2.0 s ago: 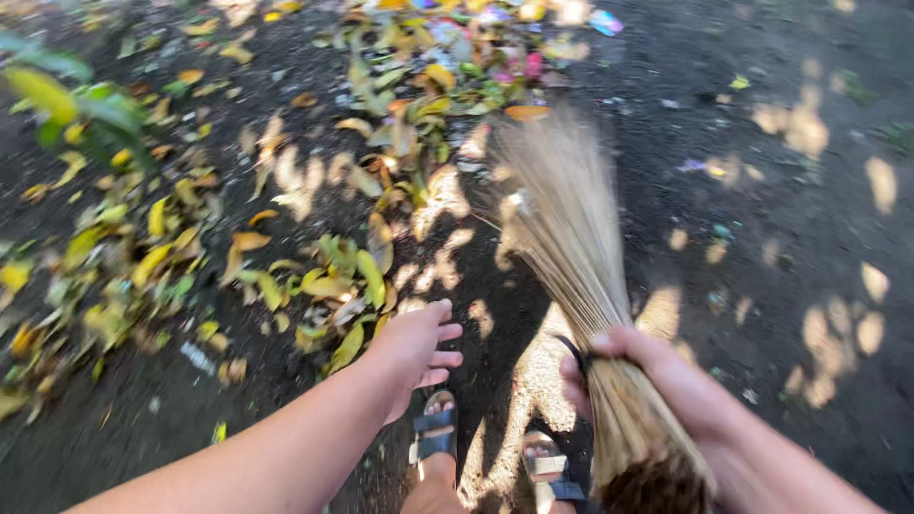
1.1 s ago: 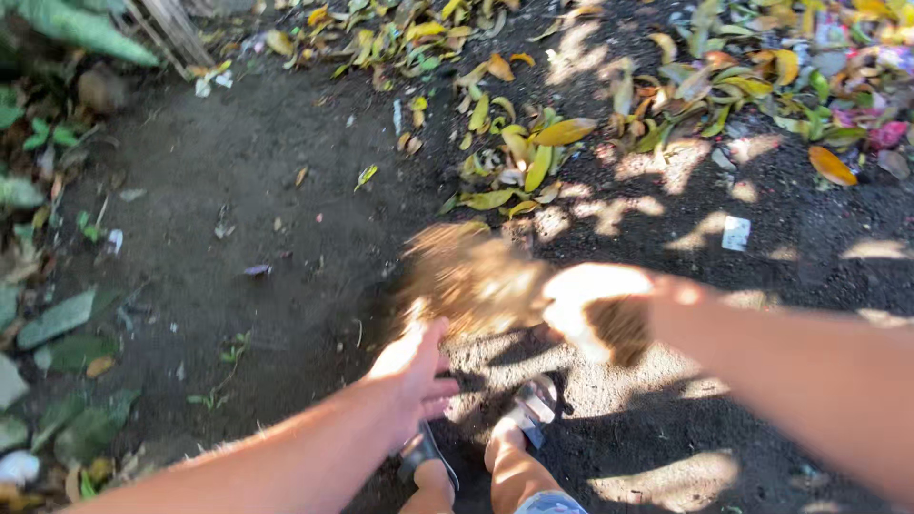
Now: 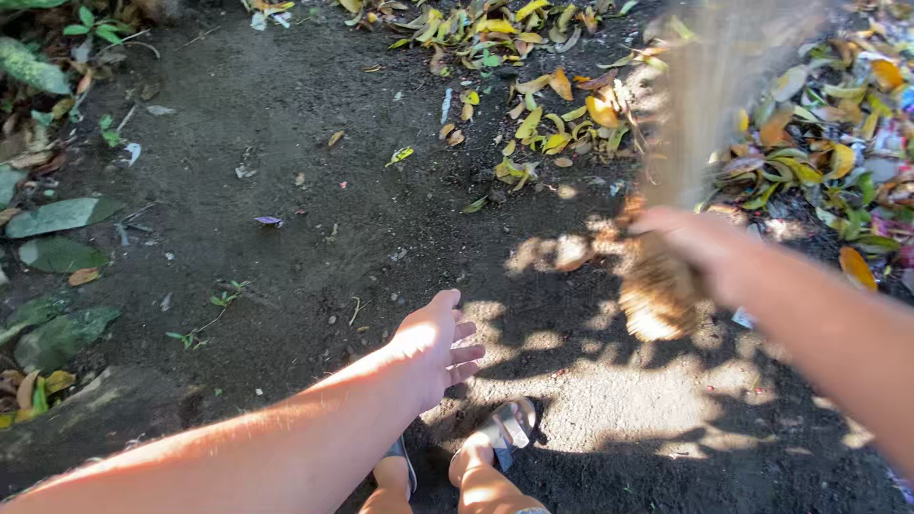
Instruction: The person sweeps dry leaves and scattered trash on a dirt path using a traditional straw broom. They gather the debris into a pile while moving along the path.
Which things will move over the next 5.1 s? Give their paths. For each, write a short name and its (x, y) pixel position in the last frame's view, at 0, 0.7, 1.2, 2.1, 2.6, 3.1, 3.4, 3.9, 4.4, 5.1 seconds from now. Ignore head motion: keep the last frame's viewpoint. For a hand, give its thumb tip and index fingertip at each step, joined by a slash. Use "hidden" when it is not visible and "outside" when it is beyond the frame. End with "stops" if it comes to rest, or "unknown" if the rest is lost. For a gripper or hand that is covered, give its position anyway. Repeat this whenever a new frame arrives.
straw broom: (683, 178) (697, 142) (350, 252) (299, 220) (632, 98) (540, 178) (719, 103) (651, 183) (638, 265) (753, 288)
left hand: (454, 295)/(460, 315) (372, 296)/(389, 314) (389, 256)/(409, 277) (316, 201)/(342, 223) (342, 175)/(349, 186) (421, 175)/(425, 191) (424, 192)/(423, 206) (438, 177)/(440, 194) (465, 174)/(468, 189) (547, 202)/(542, 217)
right hand: (640, 234)/(652, 242) (666, 118)/(652, 137) (384, 279)/(380, 301) (300, 228)/(299, 254) (607, 112)/(602, 125) (576, 167)/(568, 187) (692, 136)/(698, 147) (683, 189)/(680, 204) (702, 278)/(693, 300) (805, 321)/(799, 338)

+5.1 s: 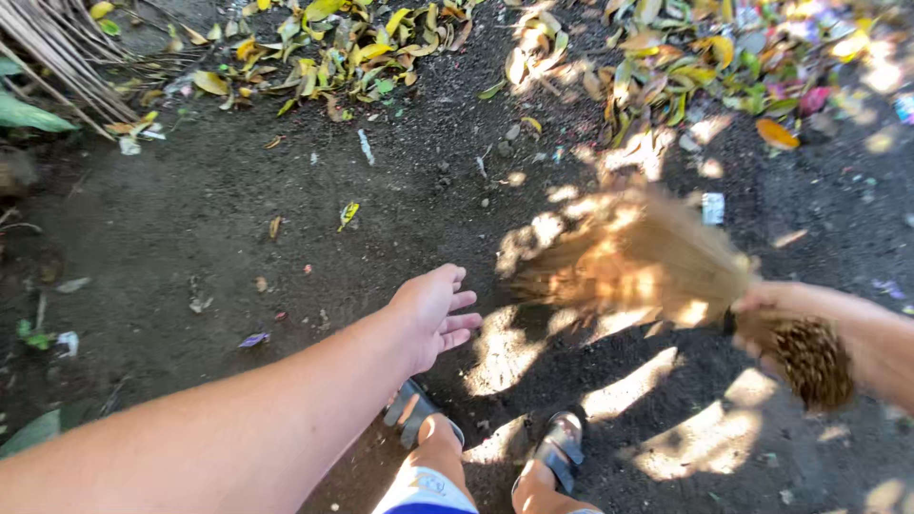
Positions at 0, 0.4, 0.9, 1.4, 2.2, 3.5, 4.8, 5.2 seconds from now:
straw broom: (685, 278) (838, 204) outside outside outside outside outside outside
left hand: (456, 275)/(458, 281) (830, 240)/(809, 287) outside outside outside outside outside outside
right hand: (744, 304)/(743, 317) (801, 288)/(783, 291) outside outside outside outside outside outside

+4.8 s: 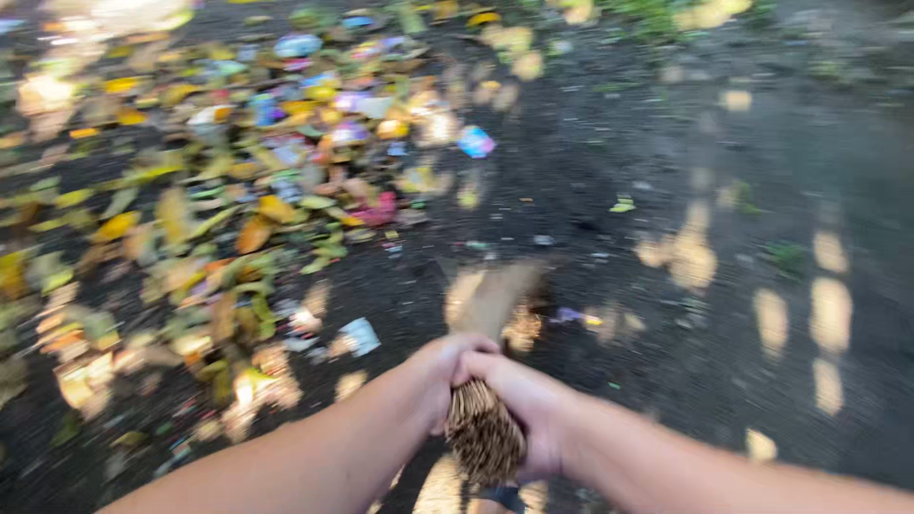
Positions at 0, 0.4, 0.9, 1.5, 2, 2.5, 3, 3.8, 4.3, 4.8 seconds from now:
straw broom: (486, 343) (371, 235) (295, 282) (308, 268) (415, 178) (216, 112) (406, 193) (401, 101) (140, 67) (294, 88)
blue and pink sachet: (476, 141) (476, 141) (476, 141) (476, 141) (476, 141) (343, 125) (285, 69) hidden hidden hidden
left hand: (497, 342)/(500, 357) (449, 280)/(450, 306) (303, 286)/(309, 298) (341, 277)/(353, 289) (439, 206)/(451, 232) (322, 145)/(338, 173) (420, 203)/(427, 213) (276, 124)/(291, 145) (194, 101)/(222, 101) (282, 101)/(308, 113)
right hand: (456, 374)/(443, 405) (454, 347)/(452, 361) (264, 328)/(273, 355) (285, 320)/(284, 343) (368, 252)/(367, 272) (350, 185)/(355, 198) (357, 199)/(338, 223) (380, 148)/(383, 162) (186, 94)/(193, 114) (246, 89)/(243, 109)

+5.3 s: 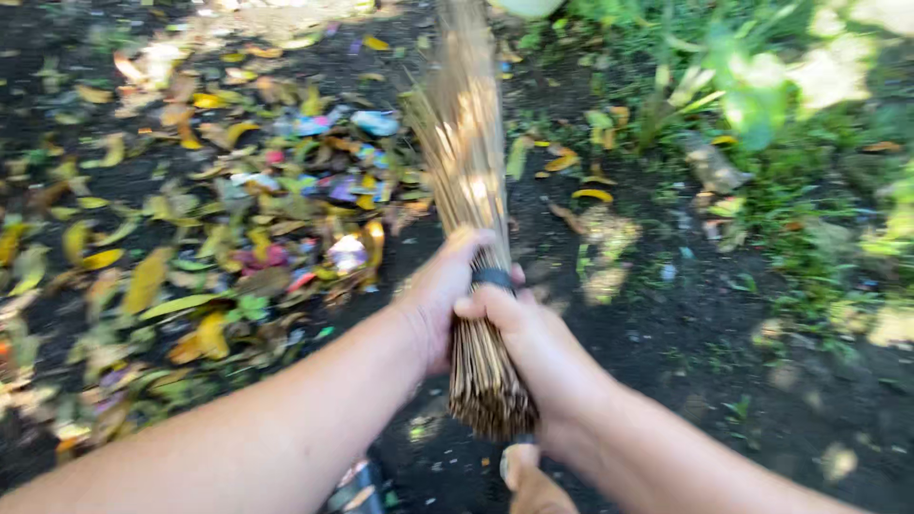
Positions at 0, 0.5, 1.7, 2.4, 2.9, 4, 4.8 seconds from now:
straw broom: (474, 214) (491, 228) (403, 147) (328, 129) (528, 156) (455, 77) (446, 59)
long purple wrapper: hidden hidden hidden (325, 76) (362, 30) stops
left hand: (489, 238)/(514, 268) (471, 224)/(492, 243) (467, 193)/(443, 197) (370, 158)/(368, 146) (351, 177)/(327, 167) (445, 102)/(427, 119) (442, 92)/(428, 112)
right hand: (468, 301)/(457, 316) (479, 252)/(472, 284) (472, 246)/(469, 249) (389, 213)/(406, 202) (515, 173)/(525, 184) (499, 114)/(499, 130) (505, 104)/(502, 111)

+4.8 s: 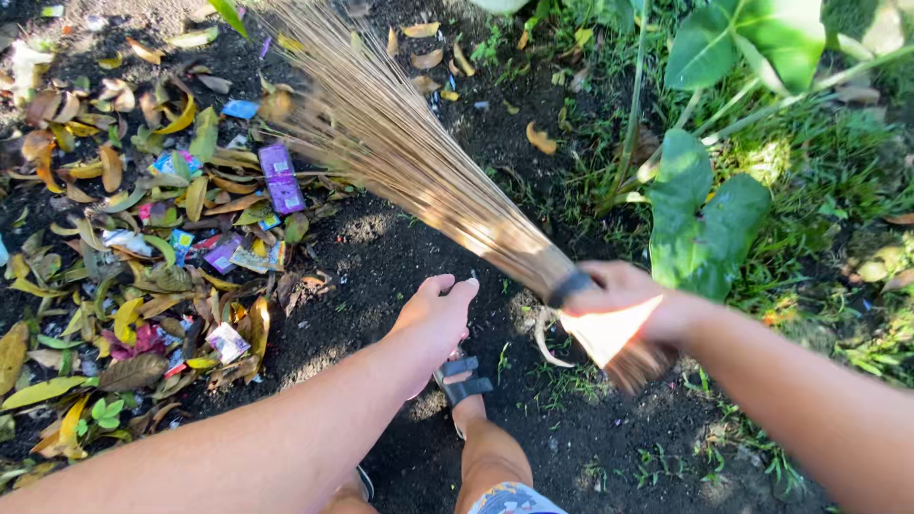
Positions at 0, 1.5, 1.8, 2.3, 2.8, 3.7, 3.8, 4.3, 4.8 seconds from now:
straw broom: (478, 221) (569, 50) (605, 47) (584, 55) (594, 121) (680, 258) (673, 291) (411, 184) (513, 208)
left hand: (473, 284)/(450, 282) outside/(689, 14) outside outside/(711, 9) (649, 129)/(676, 165) (594, 147)/(558, 170) (544, 145)/(521, 169) (387, 159)/(378, 185) (418, 159)/(409, 178)
right hand: (565, 312)/(556, 298) outside unknown

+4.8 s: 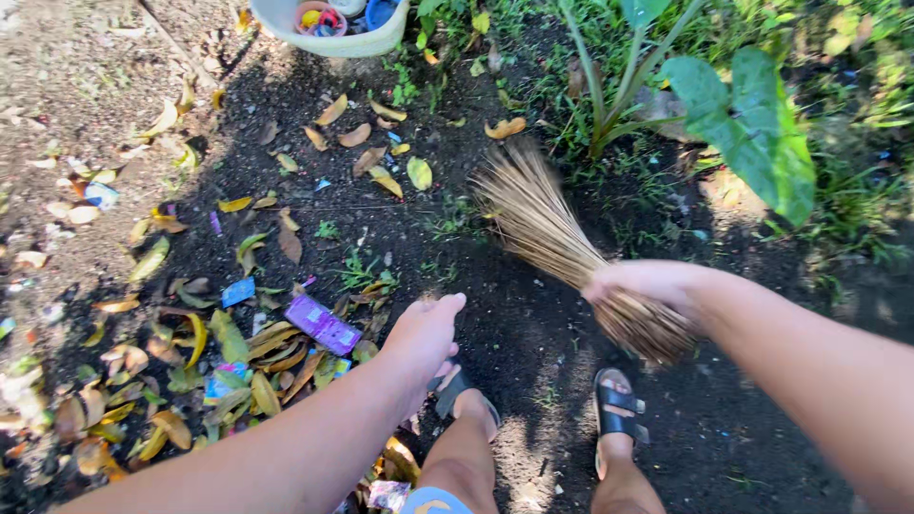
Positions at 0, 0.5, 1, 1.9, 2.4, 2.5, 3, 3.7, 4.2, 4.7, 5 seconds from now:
straw broom: (574, 264) (582, 247) (472, 229) (507, 78) (475, 114) (460, 116) (492, 49) (594, 127) (496, 181) (499, 170) (626, 116)
left hand: (460, 298)/(452, 310) (466, 257)/(463, 275) (441, 262)/(450, 283) (485, 143)/(484, 165) (466, 150)/(468, 183) (489, 139)/(486, 172) (477, 179)/(475, 205) (578, 101)/(601, 113) (526, 168)/(524, 199) (519, 159)/(530, 176) (649, 105)/(654, 130)
right hand: (588, 295)/(597, 313) (643, 315)/(642, 331) (567, 312)/(562, 296) (588, 128)/(582, 131) (510, 125)/(528, 141) (540, 114)/(556, 136) (485, 76)/(504, 87) (605, 129)/(630, 178) (584, 187)/(596, 220) (577, 171)/(592, 197) (698, 104)/(712, 140)

